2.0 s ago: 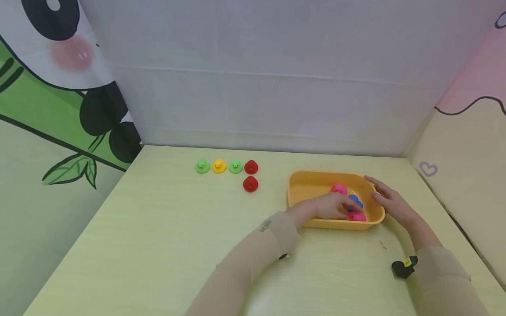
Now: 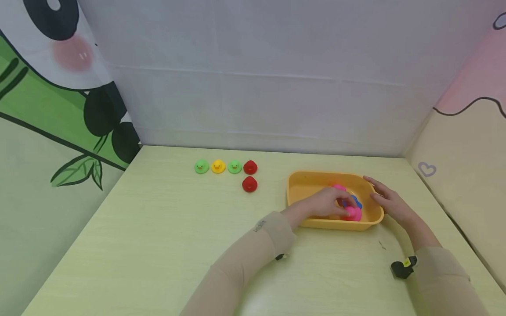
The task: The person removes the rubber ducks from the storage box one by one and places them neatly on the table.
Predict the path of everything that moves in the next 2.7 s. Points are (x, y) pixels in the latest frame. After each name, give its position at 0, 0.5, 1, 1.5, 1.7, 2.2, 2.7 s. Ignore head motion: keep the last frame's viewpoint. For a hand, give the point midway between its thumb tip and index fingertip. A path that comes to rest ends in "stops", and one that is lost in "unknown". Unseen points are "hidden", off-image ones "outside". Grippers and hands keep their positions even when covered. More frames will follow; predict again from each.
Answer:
pink rubber duck: (353, 214) (347, 213) (338, 209) (334, 200) (330, 196) (317, 187) (299, 185)
left hand: (345, 212) (343, 210) (337, 203) (331, 195) (327, 192) (313, 184) (295, 181)

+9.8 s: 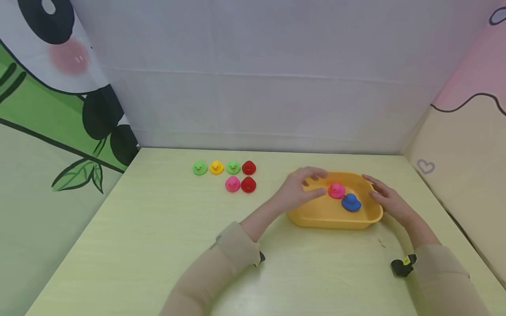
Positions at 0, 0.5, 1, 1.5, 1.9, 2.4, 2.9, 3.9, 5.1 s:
pink rubber duck: (337, 190) (337, 190) (337, 190) (337, 190) (337, 190) (336, 193) (335, 198) (332, 206) (328, 193)
left hand: (319, 183) (326, 190) (327, 189) (327, 190) (327, 190) (328, 191) (328, 197) (328, 204) (326, 190)

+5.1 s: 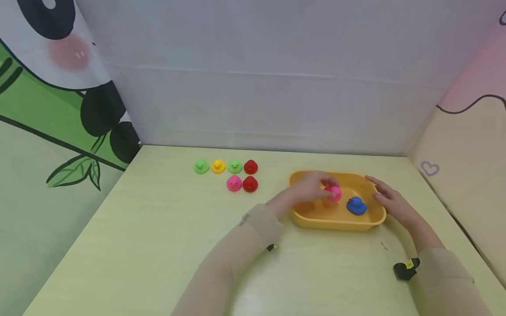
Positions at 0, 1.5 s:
pink rubber duck: (333, 194) (322, 181)
left hand: (330, 191) (317, 178)

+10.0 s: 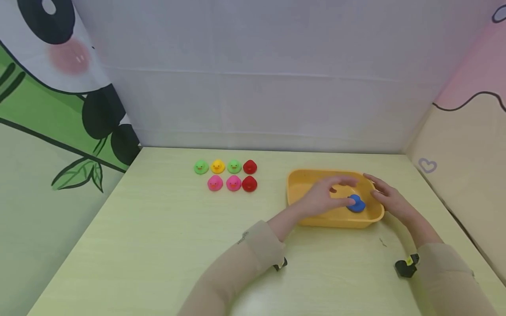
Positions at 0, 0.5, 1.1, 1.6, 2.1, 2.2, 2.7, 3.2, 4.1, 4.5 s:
blue rubber duck: (357, 204) (357, 204) (357, 204) (352, 204) (350, 207) (349, 208) (351, 208) (349, 208) (344, 200) (339, 196)
left hand: (349, 191) (355, 200) (348, 200) (345, 203) (344, 206) (344, 206) (346, 207) (345, 208) (341, 199) (337, 195)

